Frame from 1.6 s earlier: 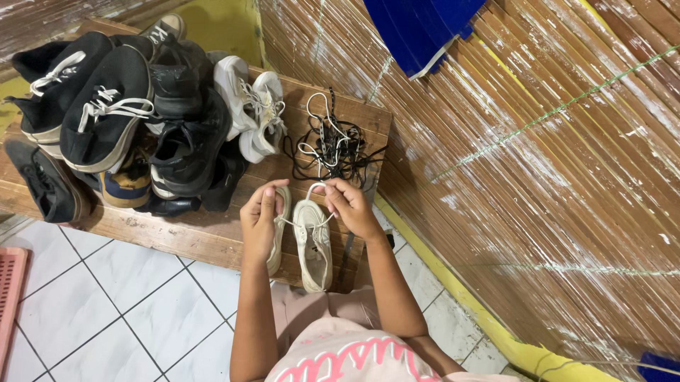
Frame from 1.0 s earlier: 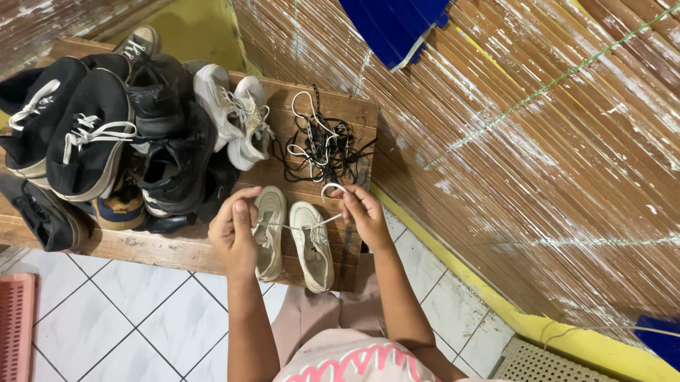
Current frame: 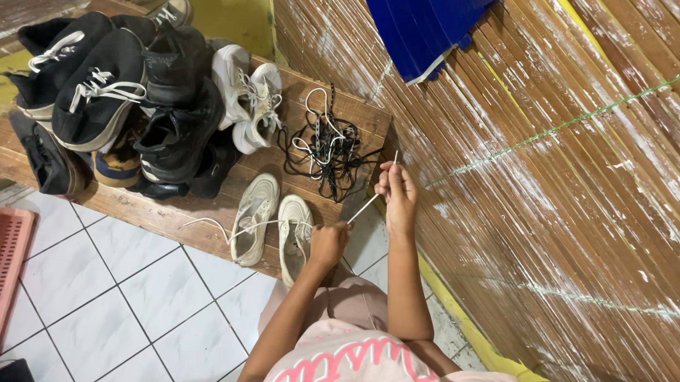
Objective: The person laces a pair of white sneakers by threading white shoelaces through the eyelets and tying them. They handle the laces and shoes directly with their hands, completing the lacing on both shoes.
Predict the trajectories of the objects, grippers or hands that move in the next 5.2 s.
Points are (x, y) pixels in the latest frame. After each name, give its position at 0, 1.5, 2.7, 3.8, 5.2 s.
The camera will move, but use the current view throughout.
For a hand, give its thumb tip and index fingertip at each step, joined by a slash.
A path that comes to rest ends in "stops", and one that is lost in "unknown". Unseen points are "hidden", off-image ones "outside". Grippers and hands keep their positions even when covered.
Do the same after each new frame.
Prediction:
off-white canvas sneaker: (294, 239) (313, 244) stops
white shoelace: (313, 226) (306, 226) (301, 225) (279, 236) (278, 234)
left hand: (347, 231)/(350, 231) (298, 235)/(300, 228) (293, 226)/(289, 224) (62, 333)/(57, 329) (277, 243)/(273, 249)
right hand: (396, 168)/(383, 169) (314, 231)/(316, 229) (304, 228)/(302, 223) (304, 234)/(305, 229) (296, 237)/(292, 221)

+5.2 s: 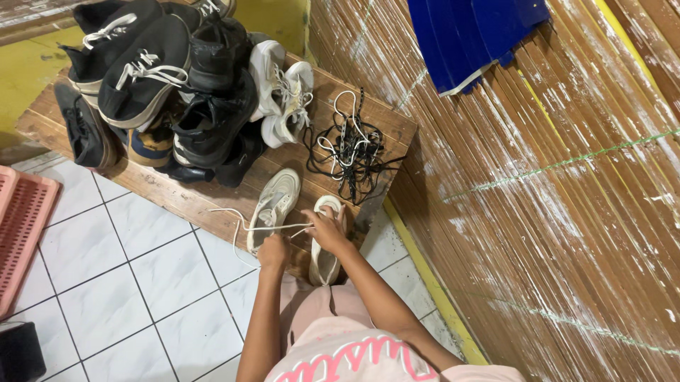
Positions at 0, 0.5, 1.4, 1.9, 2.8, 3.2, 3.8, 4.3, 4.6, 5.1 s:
white shoelace: (289, 227) (296, 207) (303, 210) (299, 202) (319, 218) (323, 224) (329, 224) stops
left hand: (287, 236)/(283, 241) (287, 196)/(291, 201) (313, 190)/(305, 191) (275, 162)/(273, 149) (326, 210)/(323, 206) (321, 223)/(320, 223) (329, 229)/(329, 227) (331, 228)/(328, 225) (328, 228)/(325, 226) (338, 228)/(334, 218)
right hand: (307, 232)/(305, 216) (301, 215)/(303, 212) (303, 212)/(307, 206) (306, 211)/(307, 210) (318, 244)/(330, 223) (337, 233)/(333, 224) (340, 228)/(338, 221) (338, 228)/(336, 222) (335, 226)/(334, 221) (338, 221)/(339, 219)

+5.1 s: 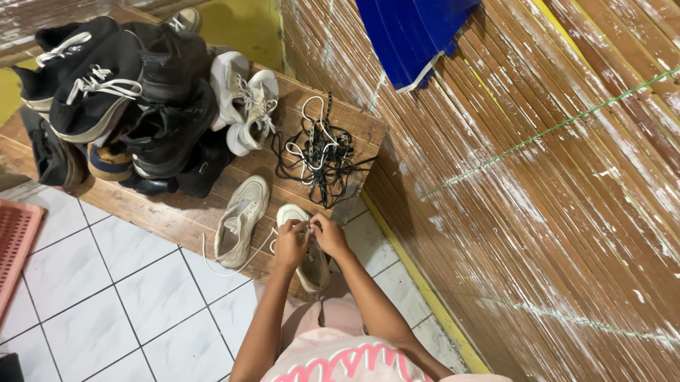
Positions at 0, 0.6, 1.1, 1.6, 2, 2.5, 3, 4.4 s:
left hand: (310, 232)/(307, 222) (308, 225)/(307, 225) (308, 227)/(307, 226) (308, 227)/(309, 224) (308, 230)/(307, 229) (311, 230)/(310, 229) (312, 231)/(308, 223) (285, 239)/(285, 233)
right hand: (312, 226)/(314, 223) (367, 197)/(374, 196) (321, 213)/(317, 214) (308, 222)/(307, 224) (313, 224)/(311, 222) (330, 207)/(324, 211) (359, 196)/(350, 198) (357, 192)/(342, 184)

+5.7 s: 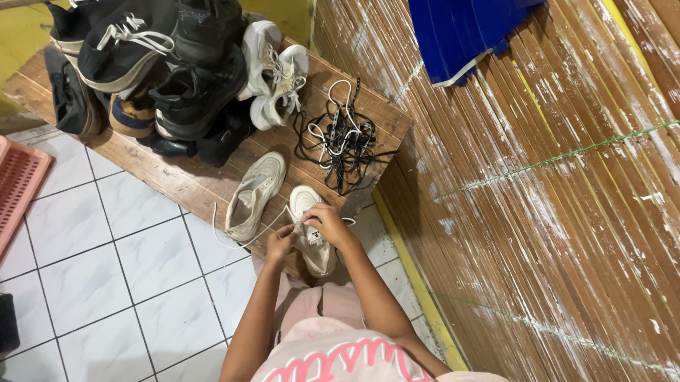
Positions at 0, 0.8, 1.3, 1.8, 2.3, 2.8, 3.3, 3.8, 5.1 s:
white shoelace: (301, 223) (298, 227) (298, 227) (298, 225) (287, 222) (273, 228) (263, 234) (273, 237) (285, 220)
left hand: (297, 231)/(299, 225) (296, 231)/(297, 225) (296, 231)/(298, 225) (294, 228)/(299, 227) (277, 222)/(278, 221) (200, 220)/(198, 219) (143, 247)/(141, 246) (184, 245)/(181, 241) (296, 228)/(293, 222)
right hand: (306, 223)/(303, 219) (300, 228)/(300, 221) (302, 227)/(301, 220) (300, 228)/(302, 223) (296, 230)/(295, 223) (295, 231)/(297, 227) (300, 229)/(300, 226) (317, 212)/(314, 208) (301, 220)/(304, 215)

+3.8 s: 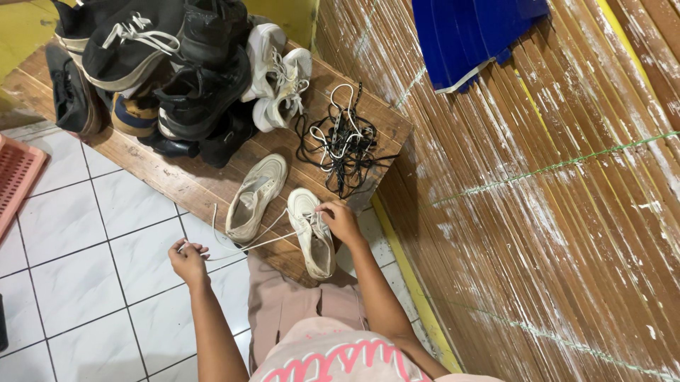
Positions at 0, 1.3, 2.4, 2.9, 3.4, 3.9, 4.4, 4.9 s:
white shoelace: (276, 238) (290, 221) (291, 205) (285, 218) (295, 223) (293, 220) (298, 221) (300, 221)
left hand: (188, 243)/(184, 239) (300, 230)/(297, 223) (241, 163)/(259, 162) (144, 171)/(177, 167) (269, 173)/(279, 180) (316, 222)/(318, 219) stops
right hand: (322, 214)/(318, 209) (305, 221)/(308, 217) (306, 217)/(304, 217) (313, 228)/(315, 218) (317, 232)/(319, 220) (328, 222)/(326, 216) stops

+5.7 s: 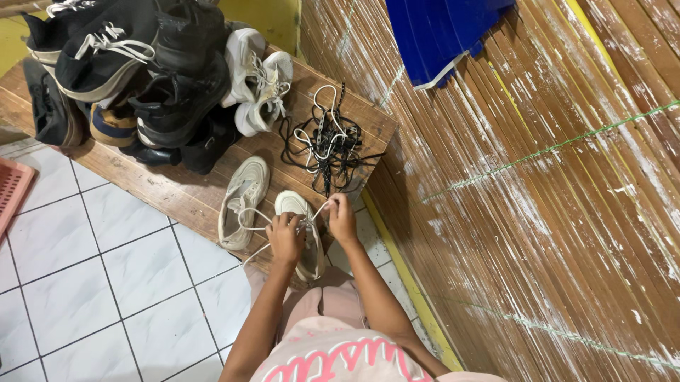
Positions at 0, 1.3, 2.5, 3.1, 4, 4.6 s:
white shoelace: (304, 222) (301, 218) (339, 210) (345, 223) (295, 223) (293, 234)
left hand: (304, 228)/(302, 217) (304, 225)/(304, 214) (286, 219)/(282, 206) (333, 234)/(335, 234) (301, 239)/(289, 236) (285, 240)/(286, 240)
right hand: (331, 201)/(331, 200) (308, 215)/(308, 213) (421, 179)/(419, 178) (404, 176)/(393, 176) (302, 218)/(301, 212) (293, 237)/(294, 234)

